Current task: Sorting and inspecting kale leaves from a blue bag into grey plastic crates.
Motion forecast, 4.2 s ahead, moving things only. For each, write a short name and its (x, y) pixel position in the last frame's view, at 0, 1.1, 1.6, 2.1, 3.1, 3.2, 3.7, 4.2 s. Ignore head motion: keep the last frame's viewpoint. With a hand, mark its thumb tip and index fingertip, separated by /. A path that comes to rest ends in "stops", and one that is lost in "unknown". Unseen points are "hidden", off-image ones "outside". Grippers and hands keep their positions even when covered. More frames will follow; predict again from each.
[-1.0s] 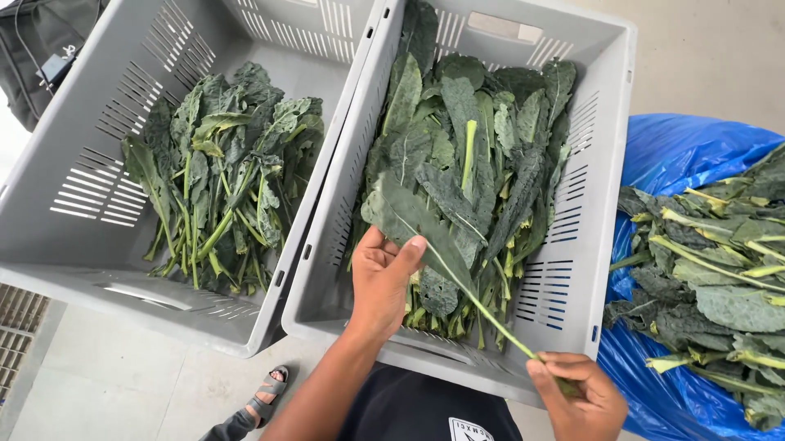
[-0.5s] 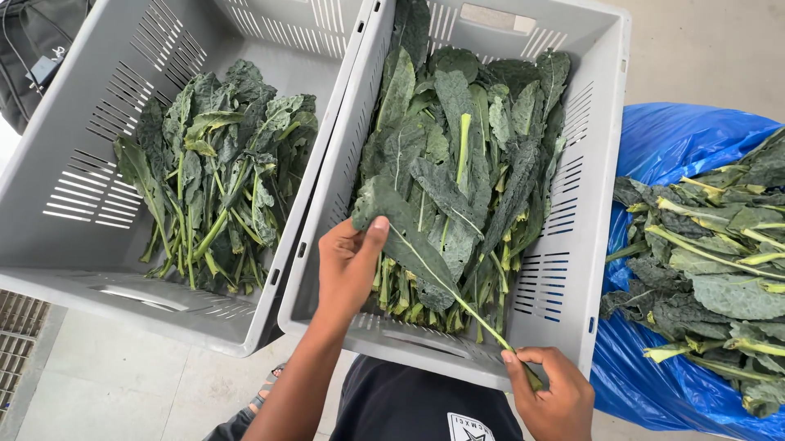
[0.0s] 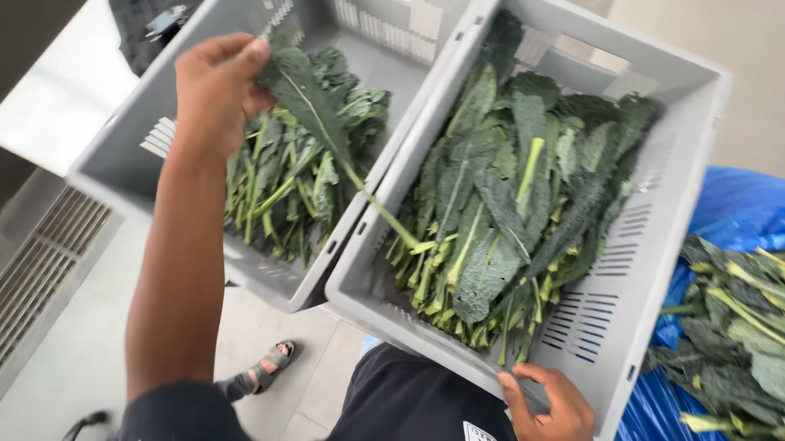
flat kale leaf with long thin stem: (314, 110) (273, 86) hidden hidden hidden hidden hidden hidden
broad oval kale leaf: (769, 371) (769, 371) (769, 371) outside (593, 249) (595, 238) (551, 231) (551, 231)
left hand: (258, 50)/(249, 45) (279, 150)/(264, 121) unknown
right hand: (502, 375)/(519, 369) (575, 375)/(588, 378) (782, 402)/outside outside (656, 239)/(663, 211) (657, 229)/(670, 200) outside outside

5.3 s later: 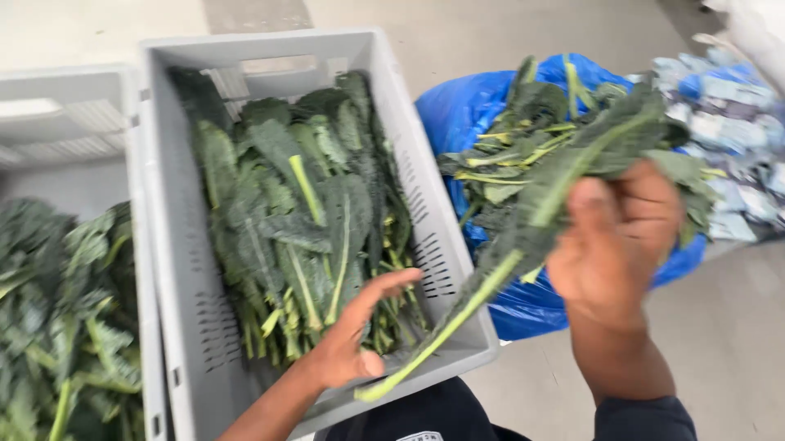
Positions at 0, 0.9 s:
long narrow kale leaf with thick stem: (548, 206) outside
left hand: (392, 348)/(410, 276) outside
right hand: (585, 186)/(585, 165) (460, 202)/(465, 203)

